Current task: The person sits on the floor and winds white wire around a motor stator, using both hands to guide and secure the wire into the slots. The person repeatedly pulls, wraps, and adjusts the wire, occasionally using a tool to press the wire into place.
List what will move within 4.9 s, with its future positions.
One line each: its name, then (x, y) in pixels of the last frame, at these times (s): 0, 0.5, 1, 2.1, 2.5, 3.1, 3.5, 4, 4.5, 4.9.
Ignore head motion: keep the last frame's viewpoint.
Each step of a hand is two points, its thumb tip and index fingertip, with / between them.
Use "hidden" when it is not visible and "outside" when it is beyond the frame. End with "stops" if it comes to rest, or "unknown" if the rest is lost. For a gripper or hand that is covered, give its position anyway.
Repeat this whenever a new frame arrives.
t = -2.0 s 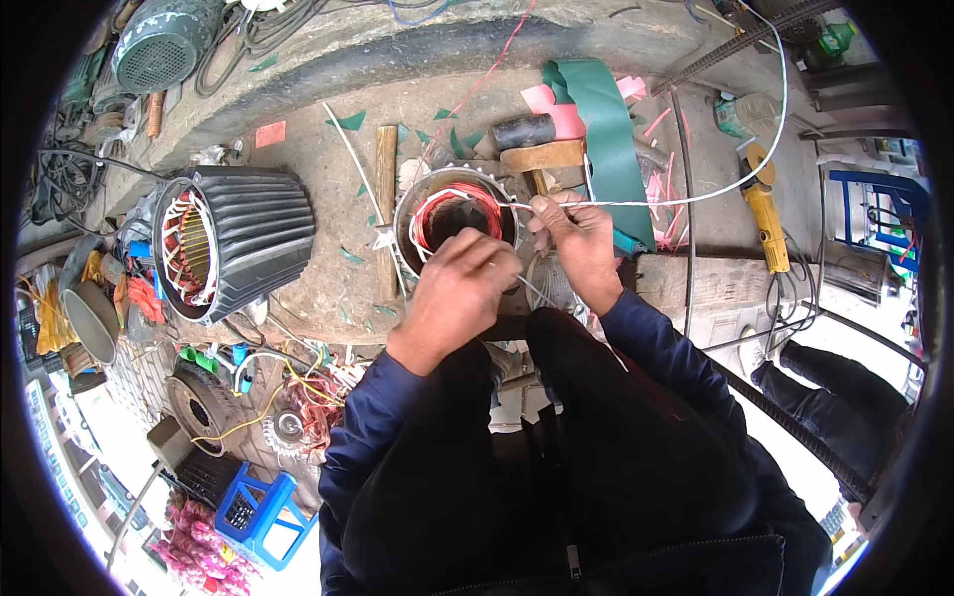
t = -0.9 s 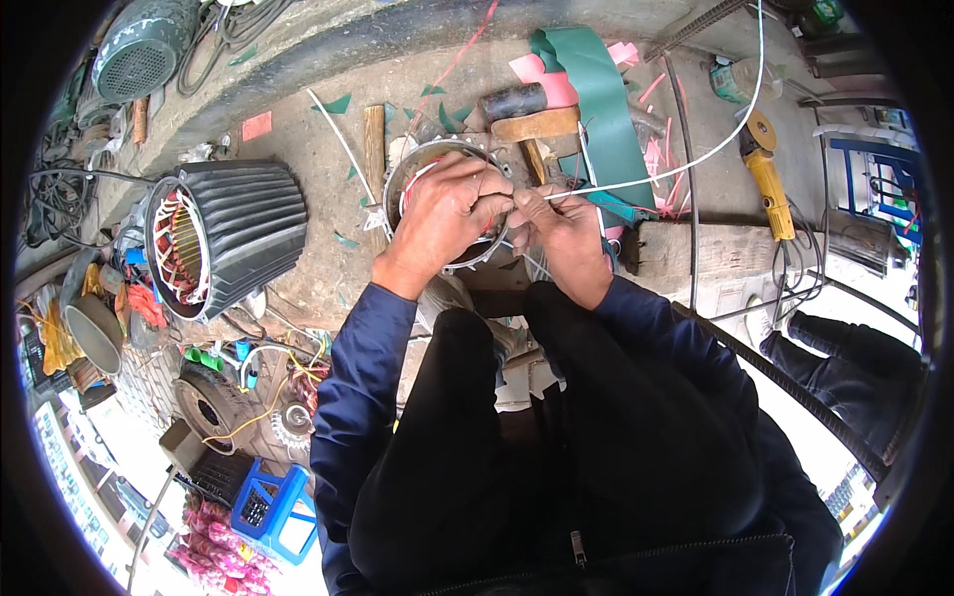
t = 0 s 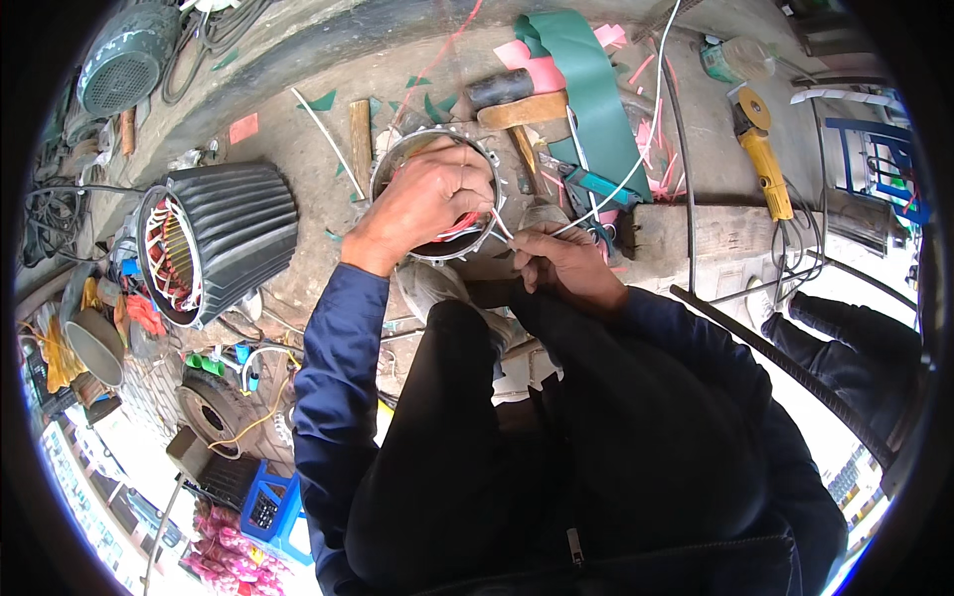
long white insulating sleeving: (653, 131) (650, 144) (646, 144) (790, 157) (767, 150) (702, 125) (696, 112) (692, 88) (687, 65) (683, 48)
long steel scissors: (583, 164) (583, 164) (583, 164) (583, 164) (583, 164) (575, 187) (577, 190) (602, 212) (635, 244) (668, 280)
left hand: (485, 207)/(485, 197) (488, 210)/(486, 198) (486, 208)/(484, 198) (668, 196)/(676, 181) (631, 190)/(623, 184) (591, 187)/(585, 190) (596, 187)/(592, 193) (617, 197)/(611, 198) (613, 173)/(604, 175) (604, 188)/(598, 192)
right hand: (522, 234)/(513, 245) (531, 238)/(525, 247) (537, 236)/(532, 244) (670, 211)/(666, 208) (649, 205)/(642, 202) (570, 230)/(585, 215) (562, 225)/(594, 211) (600, 224)/(591, 208) (636, 281)/(633, 262) (714, 384)/(685, 352)

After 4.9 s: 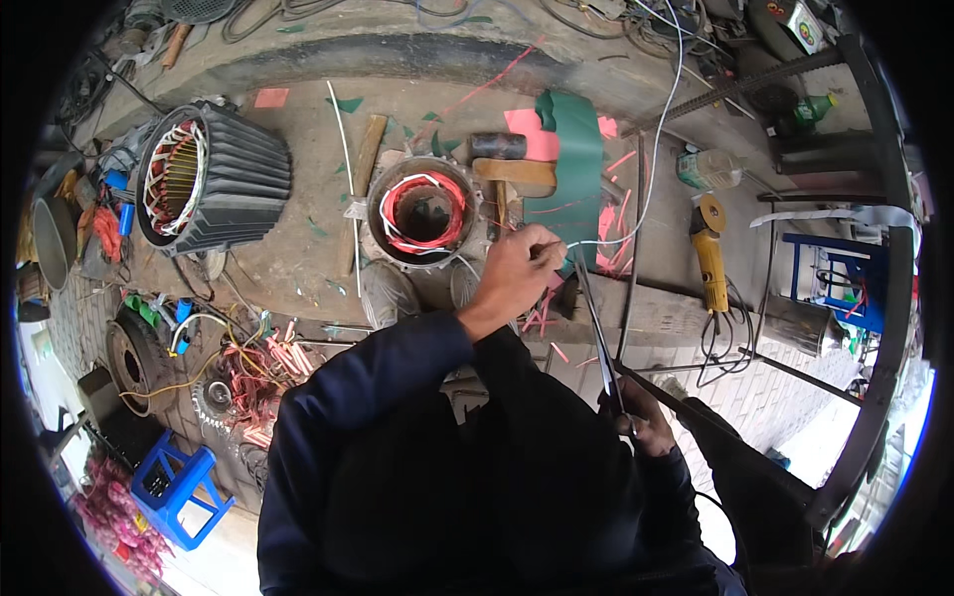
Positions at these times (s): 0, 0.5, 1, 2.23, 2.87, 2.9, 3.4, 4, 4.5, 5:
long white insulating sleeving: (656, 149) (662, 157) (656, 169) (653, 82) stops
short white sleeve piece: hidden hidden hidden hidden (563, 260) (561, 254) (600, 163) (618, 148) (610, 233) (609, 177)
long steel scissors: (599, 335) (597, 346) (586, 352) (553, 225) (544, 258) stops
left hand: (560, 249)/(554, 251) (564, 266)/(556, 265) (560, 266)/(550, 269) (579, 277)/(576, 273) (503, 229)/(511, 200) (503, 225)/(508, 197) (498, 165)/(499, 164) (515, 160)/(522, 149) (522, 201)/(529, 195) (515, 191)/(532, 185)
right hand: (630, 428)/(605, 407) (613, 417)/(603, 398) (589, 413)/(588, 402) (513, 299)/(511, 278) (520, 223)/(515, 220) (521, 214)/(515, 215) (566, 123)/(550, 129) (562, 127)/(557, 120) (559, 191)/(570, 192) (571, 183)/(577, 175)

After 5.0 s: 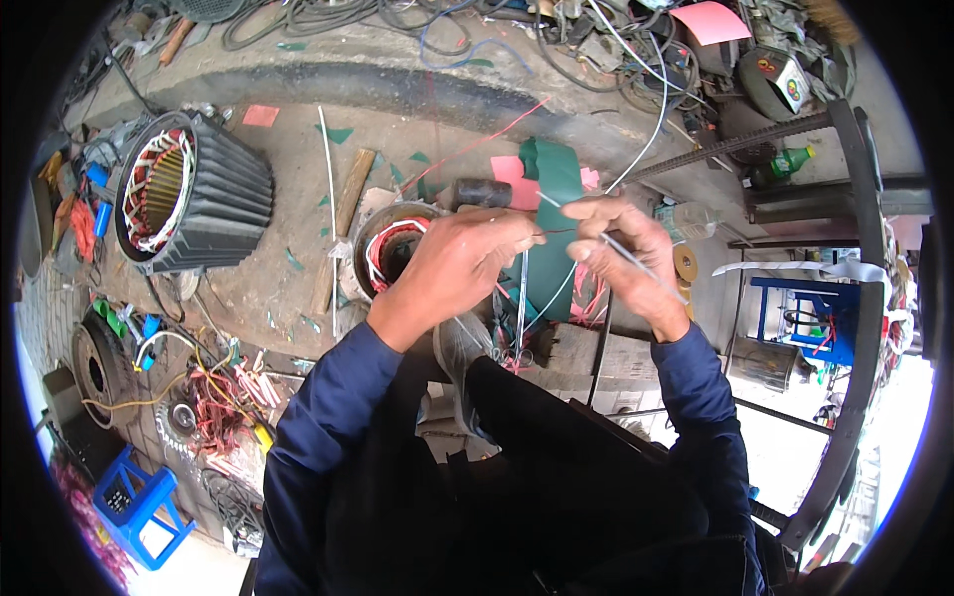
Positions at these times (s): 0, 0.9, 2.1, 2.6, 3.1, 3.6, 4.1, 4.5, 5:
short white sleeve piece: (608, 241) (603, 278) (628, 186) (691, 165) (685, 162) (683, 165) (665, 161) (633, 167) (594, 187)
left hand: (511, 246)/(529, 241) (511, 242)/(524, 240) (535, 214)/(538, 204) (555, 212)/(561, 205) (557, 227)/(560, 225) (557, 229)/(554, 231) (537, 230)/(542, 224) (528, 226)/(527, 223) (491, 230)/(492, 228)
right hand: (571, 245)/(577, 236) (551, 241)/(559, 240) (570, 199)/(559, 194) (618, 179)/(605, 171) (603, 188)/(593, 181) (599, 192)/(591, 184) (586, 195)/(579, 190) (549, 210)/(557, 222) (514, 221)/(511, 219)

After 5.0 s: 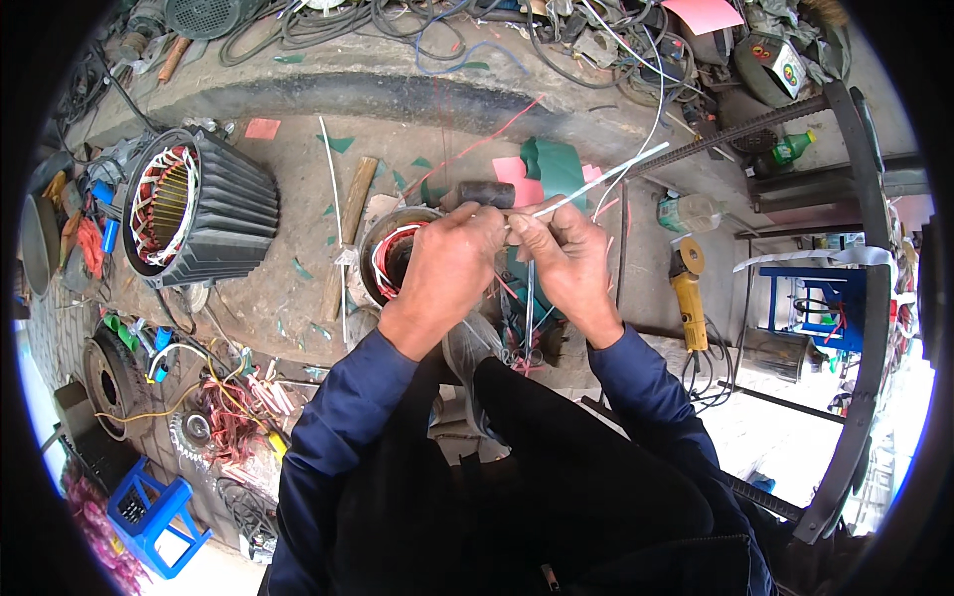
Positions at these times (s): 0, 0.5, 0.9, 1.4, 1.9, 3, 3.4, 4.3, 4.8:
short white sleeve piece: (593, 183) (597, 174) (544, 179) (522, 186) (509, 194) (452, 210) (478, 232) (462, 217) (459, 203)
left hand: (493, 232)/(494, 230) (442, 214)/(448, 202) (461, 224)/(461, 219) (452, 220)/(454, 213) (446, 225)/(450, 214) (446, 219)/(445, 214) (457, 229)/(464, 219) (424, 234)/(426, 214) (466, 314)/(465, 318)
right hand: (516, 221)/(513, 220) (526, 203)/(523, 202) (480, 211)/(481, 211) (460, 220)/(462, 217) (456, 216)/(458, 212) (528, 195)/(529, 216) (567, 267)/(565, 272) (475, 264)/(476, 266) (465, 246)/(466, 249)

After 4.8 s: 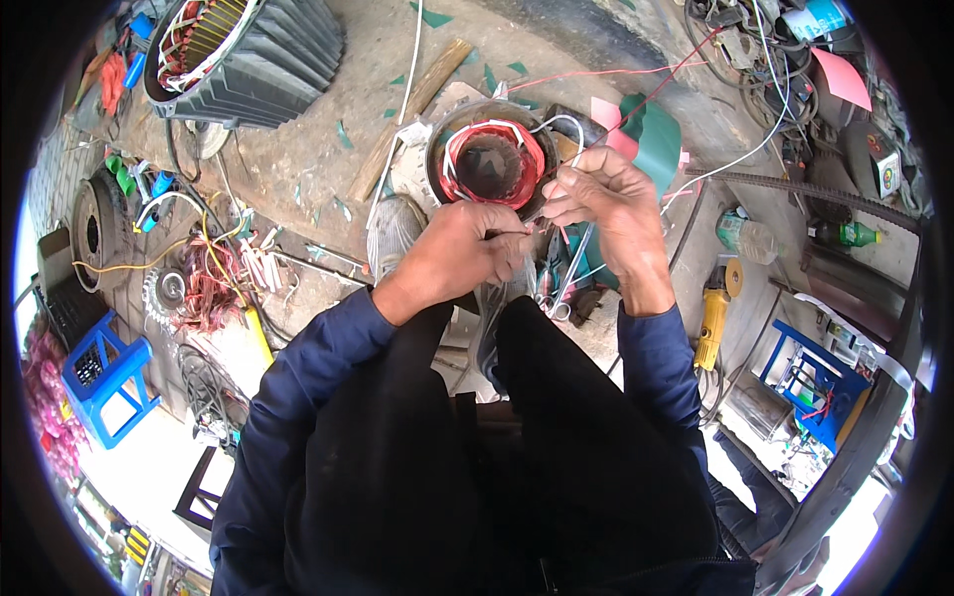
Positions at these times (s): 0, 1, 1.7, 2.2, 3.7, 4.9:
short white sleeve piece: (574, 122) (580, 123) (573, 126) (568, 132) (561, 152) (534, 142)
left hand: (532, 243)/(526, 247) (503, 208)/(489, 217) (522, 187)/(521, 183) (533, 189)/(524, 183) (522, 197)/(518, 189) (522, 194)/(501, 193)
right hand: (562, 170)/(560, 173) (577, 168)/(575, 167) (564, 171)/(563, 171) (560, 178)/(558, 177) (549, 194)/(552, 192) (533, 181)/(539, 184)

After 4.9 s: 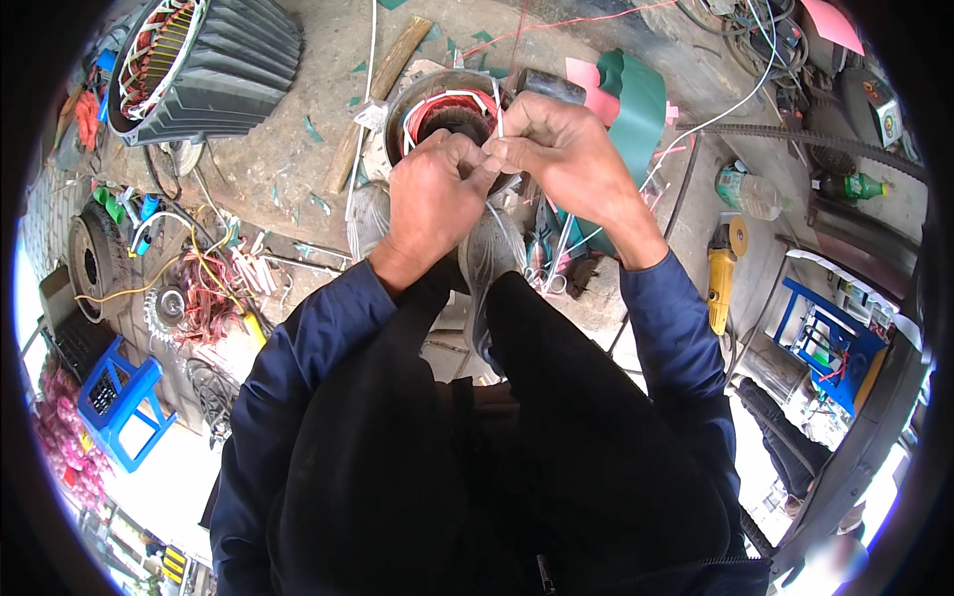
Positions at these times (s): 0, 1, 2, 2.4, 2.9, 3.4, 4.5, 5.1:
short white sleeve piece: (498, 107) (484, 131) (484, 138) (497, 148) (501, 152) (501, 157) (498, 204) (500, 202)
left hand: (494, 164)/(471, 166) (489, 159)/(485, 159) (484, 172)/(479, 163) (489, 176)/(482, 171) (478, 154)/(489, 122) (492, 156)/(505, 125) (490, 169)/(503, 156) (498, 172)/(499, 165)
right hand: (500, 149)/(507, 150) (502, 176)/(504, 170) (505, 232)/(504, 231) (515, 243)/(516, 244) (523, 241)/(523, 233) (520, 218)/(524, 193) (516, 227)/(515, 219) (521, 216)/(520, 214)

